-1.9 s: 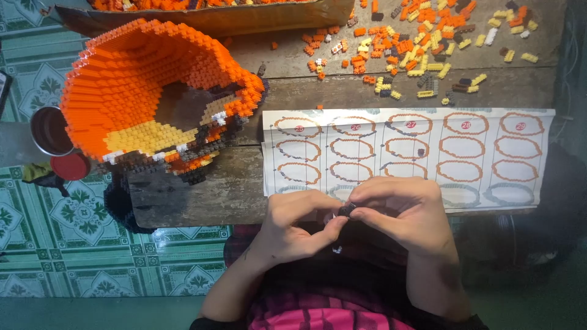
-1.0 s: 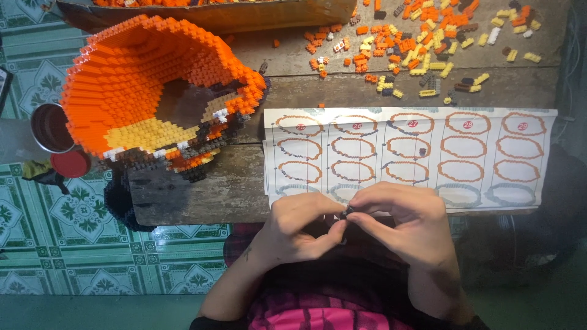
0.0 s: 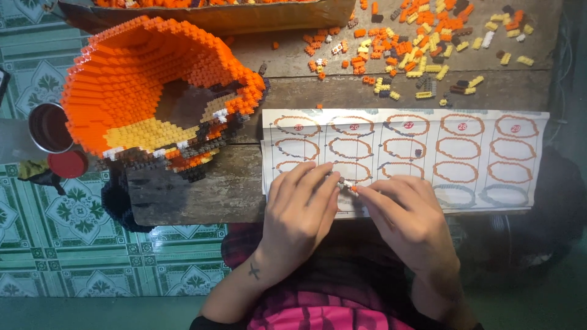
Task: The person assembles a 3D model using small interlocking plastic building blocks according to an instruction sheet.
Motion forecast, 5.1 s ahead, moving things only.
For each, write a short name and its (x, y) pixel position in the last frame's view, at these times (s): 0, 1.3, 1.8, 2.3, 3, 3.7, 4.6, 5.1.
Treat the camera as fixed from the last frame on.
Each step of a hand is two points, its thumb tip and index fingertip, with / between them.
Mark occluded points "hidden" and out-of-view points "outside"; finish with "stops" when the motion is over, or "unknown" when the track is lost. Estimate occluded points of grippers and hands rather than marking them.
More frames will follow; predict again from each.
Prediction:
small brown block: (418, 152) (439, 103) hidden hidden hidden hidden hidden hidden
left hand: (335, 186)/(336, 174) (289, 310)/(299, 320) (325, 262)/(326, 266) (334, 195)/(331, 177) (338, 202)/(340, 191) (339, 204)/(341, 193) (336, 212)/(337, 202) (328, 204)/(325, 197)
right hand: (364, 196)/(361, 189) (423, 106)/(428, 101) (405, 40)/(399, 35) (359, 155)/(355, 150) (354, 196)/(357, 202) (350, 194)/(350, 200) (356, 202)/(352, 198) (346, 206)/(352, 205)

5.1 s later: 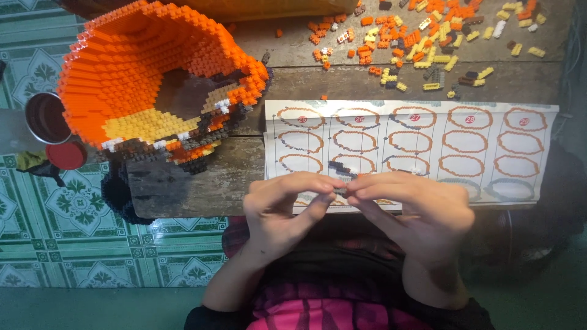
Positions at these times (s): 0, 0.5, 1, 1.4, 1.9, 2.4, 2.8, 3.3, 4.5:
curved strip of black, white and orange blocks: (358, 175) (358, 175) (358, 175) (358, 175) (358, 175) (358, 175) (348, 172) (347, 179) (332, 187)
small dark block: (340, 191) (342, 190) (344, 189) (343, 190) (343, 190) (302, 182) (271, 176) (298, 186) (304, 184)
left hand: (333, 197)/(330, 190) (337, 196)/(335, 189) (338, 196)/(336, 188) (336, 196)/(335, 191) (337, 197)/(335, 190) (320, 197)/(327, 177) (270, 180)/(266, 177) (291, 193)/(295, 190) (297, 188)/(299, 185)
right hand: (351, 199)/(358, 198) (357, 192)/(358, 188) (353, 193)/(355, 186) (349, 196)/(355, 187) (348, 194)/(354, 186) (344, 180)/(343, 181) (337, 173)/(340, 168) (323, 182)/(317, 181) (313, 192)/(307, 191)

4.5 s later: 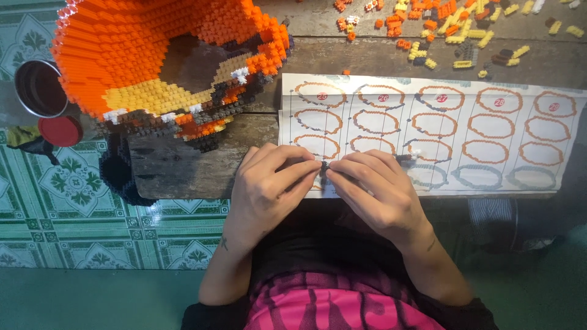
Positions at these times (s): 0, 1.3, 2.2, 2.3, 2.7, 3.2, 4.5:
curved strip of black, white and orange blocks: (365, 169) (363, 167) (356, 169) (356, 169) (352, 179) (342, 198) (369, 249)
left hand: (316, 170)/(319, 167) (317, 166)/(318, 165) (272, 155)/(274, 160) (274, 158)/(277, 161) (285, 163)/(290, 159) (318, 177)/(323, 158) (366, 231)/(373, 219)
right hand: (334, 175)/(327, 174) (332, 175)/(330, 174) (360, 176)/(364, 163) (359, 174)/(363, 166) (353, 188)/(357, 180) (398, 181)/(397, 162) unknown

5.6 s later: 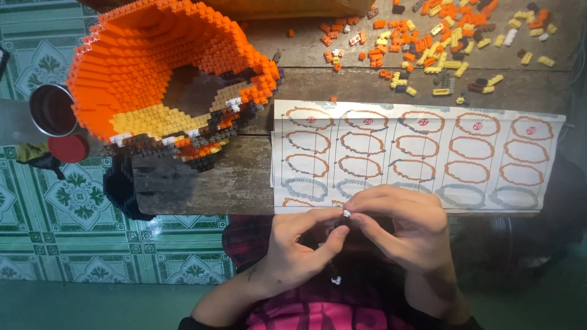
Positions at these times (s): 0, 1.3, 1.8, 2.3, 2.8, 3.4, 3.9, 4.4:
curved strip of black, white and orange blocks: (333, 249) (330, 235) (342, 235) (352, 238) (274, 183) (305, 179) stops
small white block: (347, 214) (336, 218) (347, 226) (358, 235) (355, 202) (352, 170) stops
left hand: (346, 229)/(345, 213) (337, 222)/(339, 221) (347, 233)/(348, 223) (355, 238)/(357, 230) (340, 175)/(349, 168) (344, 170)/(348, 165) stops
right hand: (350, 216)/(351, 213) (363, 143)/(365, 140) (357, 32)/(363, 35) (356, 32)/(358, 32) (386, 157)/(384, 154) (361, 179)/(357, 174) (360, 182)/(356, 176) (368, 177)/(369, 185)

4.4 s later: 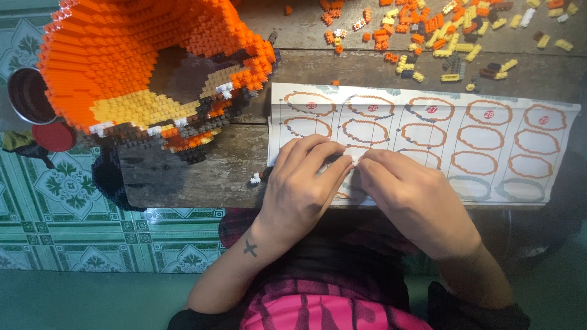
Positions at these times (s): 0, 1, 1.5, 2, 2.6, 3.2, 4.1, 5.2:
curved strip of black, white and orange blocks: (305, 171) (305, 172) (306, 172) (305, 172) (330, 160) (292, 152) (325, 192) (324, 202)
small white block: (354, 163) (355, 163) (356, 163) (355, 163) (346, 144) (336, 125) (303, 142) (292, 163)
small white block: (357, 163) (358, 164) (359, 165) (358, 163) (348, 143) (338, 123) (304, 139) (294, 161)
left hand: (350, 162)/(348, 157) (346, 162)/(347, 158) (349, 162)/(348, 158) (348, 161)/(348, 157) (292, 184)/(332, 139) (291, 178)/(295, 151) (328, 198)/(324, 177) (314, 191)/(308, 183)
right hand: (371, 170)/(372, 179) (368, 180)/(368, 183) (363, 174)/(369, 170) (364, 168)/(369, 170) (371, 169)/(368, 179) (384, 174)/(384, 171) (389, 170)/(386, 170) (362, 202)/(370, 186)

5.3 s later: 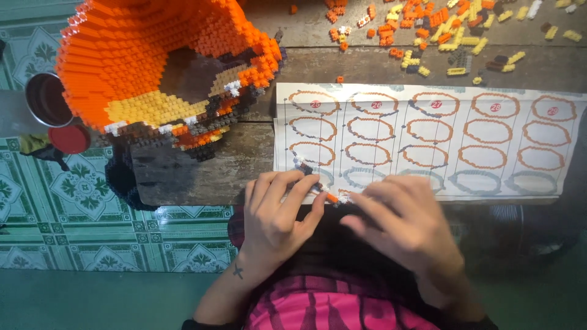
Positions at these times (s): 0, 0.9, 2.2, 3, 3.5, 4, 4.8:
curved strip of black, white and orange blocks: (331, 197) (319, 240) (328, 243) (327, 244) (322, 245) (319, 243) (324, 236)
small white block: (300, 160) (296, 199) (328, 202) (331, 201) (329, 202) (325, 206) hidden
small white block: (302, 158) (296, 196) (330, 198) (333, 199) (331, 199) hidden hidden
small orange block: hidden hidden (332, 192) (333, 193) (332, 195) (331, 200) (333, 212)
left hand: (320, 188)/(315, 179) (302, 205)/(313, 196) (333, 212)/(338, 193) (335, 211)/(341, 193) (334, 210)/(338, 192) (332, 211)/(336, 203) (330, 216)/(336, 215)
right hand: (346, 218)/(356, 196) (380, 88)/(372, 73) (339, 196)/(338, 191) (342, 196)/(339, 192) (339, 200)/(339, 195) (339, 186)/(341, 183) (360, 16)/(364, 25)

